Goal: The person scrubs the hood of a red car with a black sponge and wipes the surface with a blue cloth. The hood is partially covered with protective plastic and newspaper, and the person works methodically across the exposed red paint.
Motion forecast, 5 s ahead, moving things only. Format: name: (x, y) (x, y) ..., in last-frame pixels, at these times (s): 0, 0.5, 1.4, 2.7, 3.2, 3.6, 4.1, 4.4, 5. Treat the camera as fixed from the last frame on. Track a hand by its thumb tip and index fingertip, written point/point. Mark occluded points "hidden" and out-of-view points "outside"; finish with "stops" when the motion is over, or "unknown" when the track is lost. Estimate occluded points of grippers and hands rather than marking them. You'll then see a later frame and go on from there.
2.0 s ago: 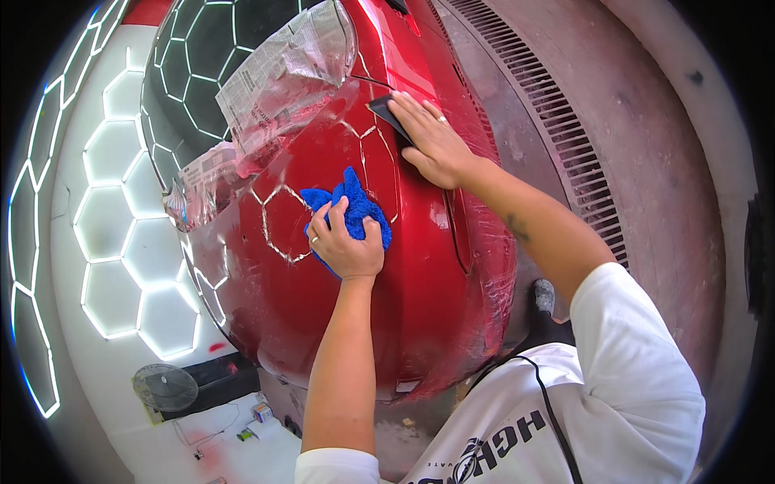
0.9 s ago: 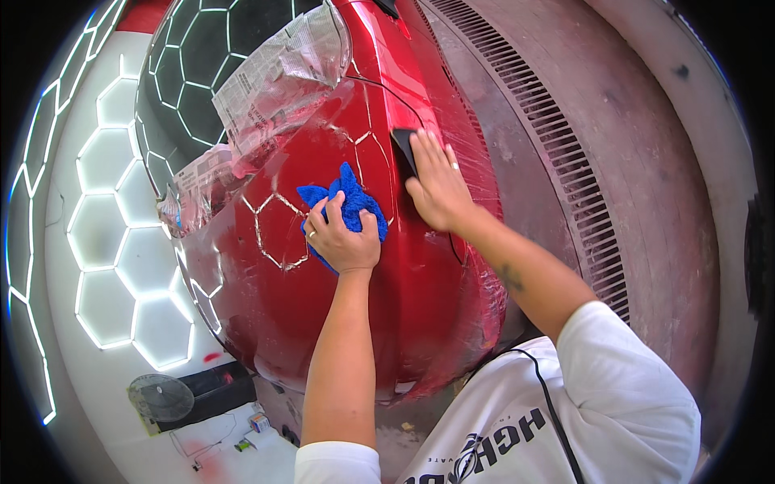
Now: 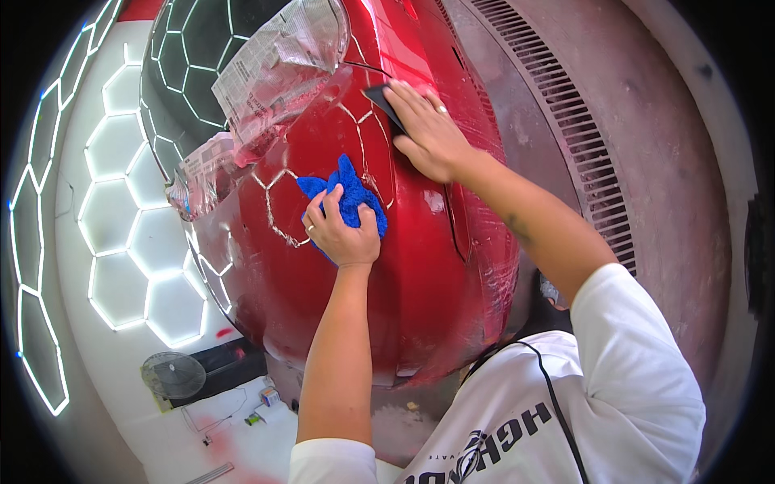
black sponge pad: (390, 108) (402, 144) (433, 232) (413, 137) (383, 87) (407, 269) (406, 260) (402, 126) (390, 150)
left hand: (361, 207)/(340, 190) (361, 200)/(340, 184) (361, 190)/(339, 175) (359, 204)/(340, 187) (358, 210)/(337, 193) (361, 200)/(339, 184) (371, 202)/(347, 183) (377, 206)/(353, 183) (369, 212)/(345, 189)
right hand: (399, 137)/(391, 88) (393, 171)/(413, 129) (432, 258)/(440, 219) (422, 170)/(416, 122) (389, 120)/(384, 74) (404, 297)/(410, 253) (400, 276)/(413, 236) (396, 155)/(412, 115) (390, 180)/(399, 132)

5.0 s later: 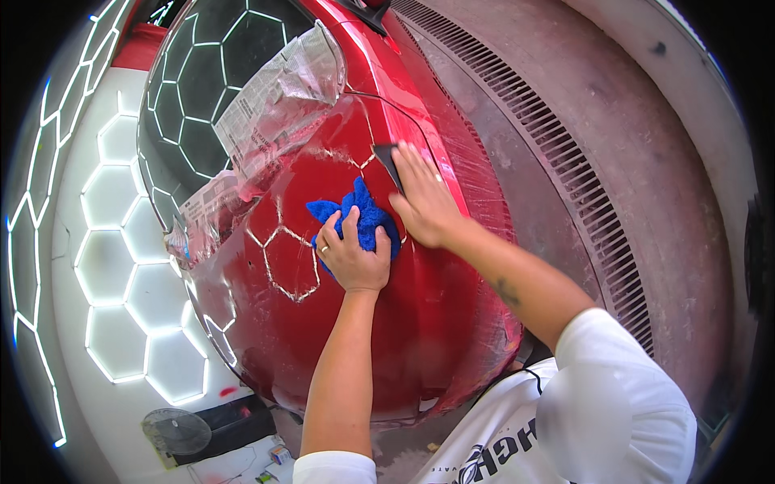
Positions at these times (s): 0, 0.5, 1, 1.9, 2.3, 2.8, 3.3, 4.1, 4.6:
blue cloth: (357, 226) (357, 227) (358, 226) (354, 232) (355, 227) (366, 216) (358, 224) (429, 265) (362, 304)
black sponge pad: (394, 167) (401, 148) (411, 148) (440, 262) (442, 251) (421, 138) (420, 178) (578, 269) (468, 280)
left hand: (378, 230)/(354, 208) (377, 233)/(354, 211) (377, 230)/(354, 208) (374, 230)/(349, 211) (374, 225)/(351, 206) (384, 216)/(363, 195) (376, 228)/(350, 200) (471, 276)/(459, 273) (380, 295)/(364, 295)
right hand: (396, 195)/(400, 150) (410, 174)/(405, 134) (420, 176)/(413, 135) (445, 285)/(446, 238) (446, 281)/(450, 232) (421, 160)/(428, 123) (429, 207)/(428, 165) (584, 269)/(590, 265) (470, 299)/(472, 265)

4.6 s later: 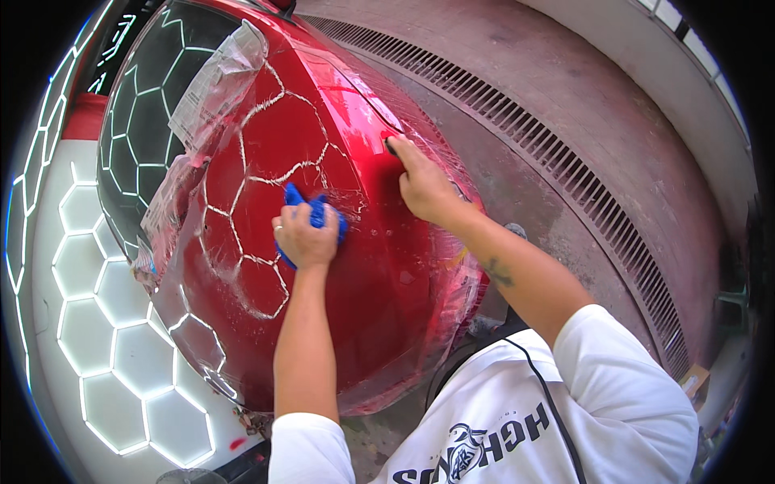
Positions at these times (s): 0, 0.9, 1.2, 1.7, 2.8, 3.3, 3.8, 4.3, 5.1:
blue cloth: (310, 223) (286, 218) (284, 221) (284, 215) (281, 216) stops
black sponge pad: (396, 152) (379, 141) (402, 202) (383, 143) (327, 86) (329, 119) (307, 88) (296, 74) (311, 75)
left hand: (325, 208)/(310, 213) (303, 200)/(287, 202) (299, 204)/(284, 207) (301, 199)/(286, 202) (301, 218)/(284, 214) stops
right hand: (407, 172)/(393, 137) (377, 153)/(378, 135) (394, 213)/(399, 180) (392, 171)/(388, 137) (331, 105)/(331, 79) (322, 130)/(325, 102) (313, 104)/(308, 77) (306, 93)/(301, 67) (322, 95)/(316, 72)

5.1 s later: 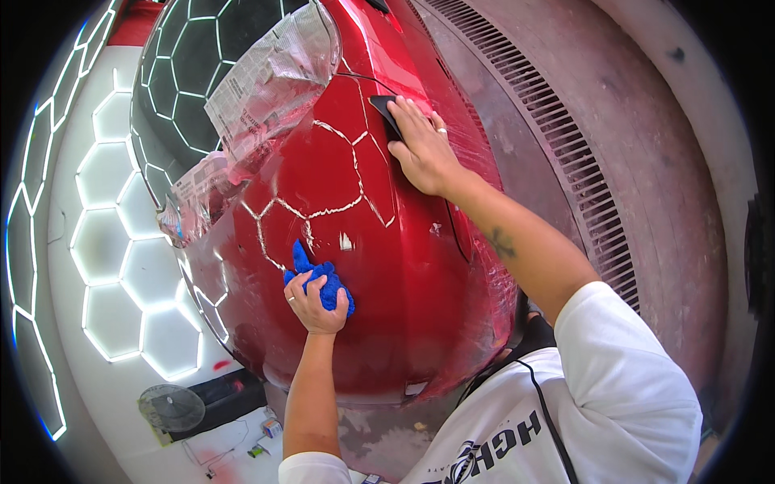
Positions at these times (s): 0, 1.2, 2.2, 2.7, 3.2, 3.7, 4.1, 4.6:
blue cloth: (318, 283) (318, 287) (321, 276) (320, 278) (325, 280) (323, 280) (320, 284) (382, 289)
black sponge pad: (391, 117) (415, 302) (408, 367) (409, 351) (417, 326) (384, 104) (383, 162) (575, 275)
left hand: (341, 291)/(323, 281) (337, 292)/(320, 282) (338, 267)/(319, 259) (339, 268)/(321, 260) (344, 272)/(328, 265) (342, 283)/(325, 274) (338, 289)/(321, 277) (411, 292)/(402, 279)
right hand: (398, 155)/(399, 112) (408, 312)/(417, 268) (402, 373)/(413, 350) (404, 354)/(416, 329) (413, 342)/(424, 311) (381, 138)/(393, 100) (380, 198)/(390, 151) (578, 272)/(574, 267)

